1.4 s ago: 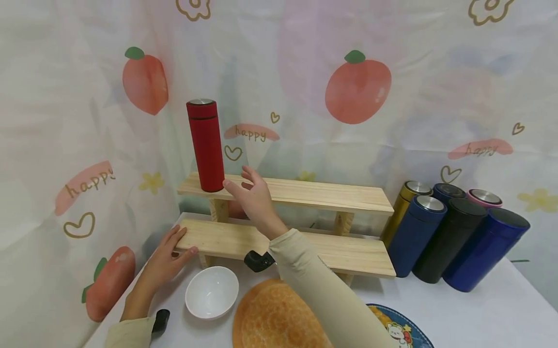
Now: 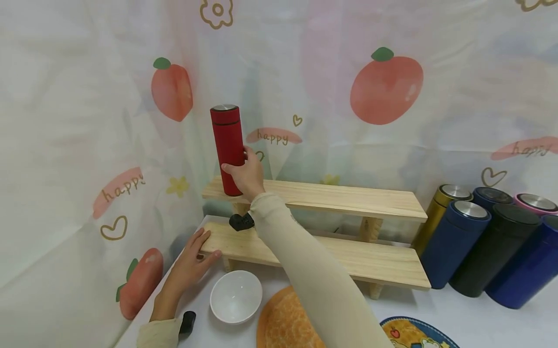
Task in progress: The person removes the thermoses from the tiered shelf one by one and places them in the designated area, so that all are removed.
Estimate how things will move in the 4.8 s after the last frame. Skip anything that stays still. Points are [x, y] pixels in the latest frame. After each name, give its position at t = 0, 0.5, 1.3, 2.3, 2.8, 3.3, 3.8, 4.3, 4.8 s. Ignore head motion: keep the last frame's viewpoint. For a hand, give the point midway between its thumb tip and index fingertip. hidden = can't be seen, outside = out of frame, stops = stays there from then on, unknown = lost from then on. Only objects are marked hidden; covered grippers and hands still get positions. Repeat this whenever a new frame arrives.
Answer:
red thermos: [229, 151] [228, 148] [246, 158] [298, 180] [325, 193] [354, 206] [389, 215] [416, 221] [443, 229]
right hand: [243, 155] [243, 153] [261, 164] [310, 186] [338, 202] [366, 213] [401, 222] [428, 228] [457, 236]

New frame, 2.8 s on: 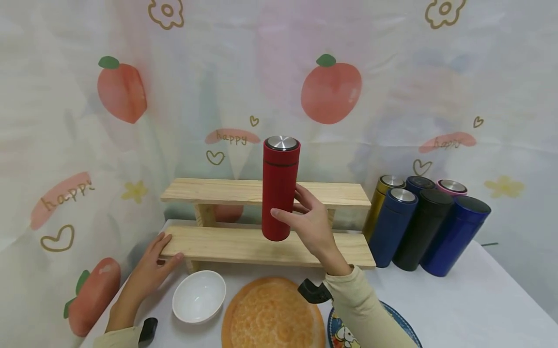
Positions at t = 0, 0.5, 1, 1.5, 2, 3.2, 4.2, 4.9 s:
red thermos: [279, 189] [305, 198] [336, 204] [358, 208] [379, 214] [412, 234] [405, 248] [404, 251]
right hand: [291, 196] [317, 204] [347, 210] [369, 214] [391, 219] [421, 238] [415, 251] [415, 258]

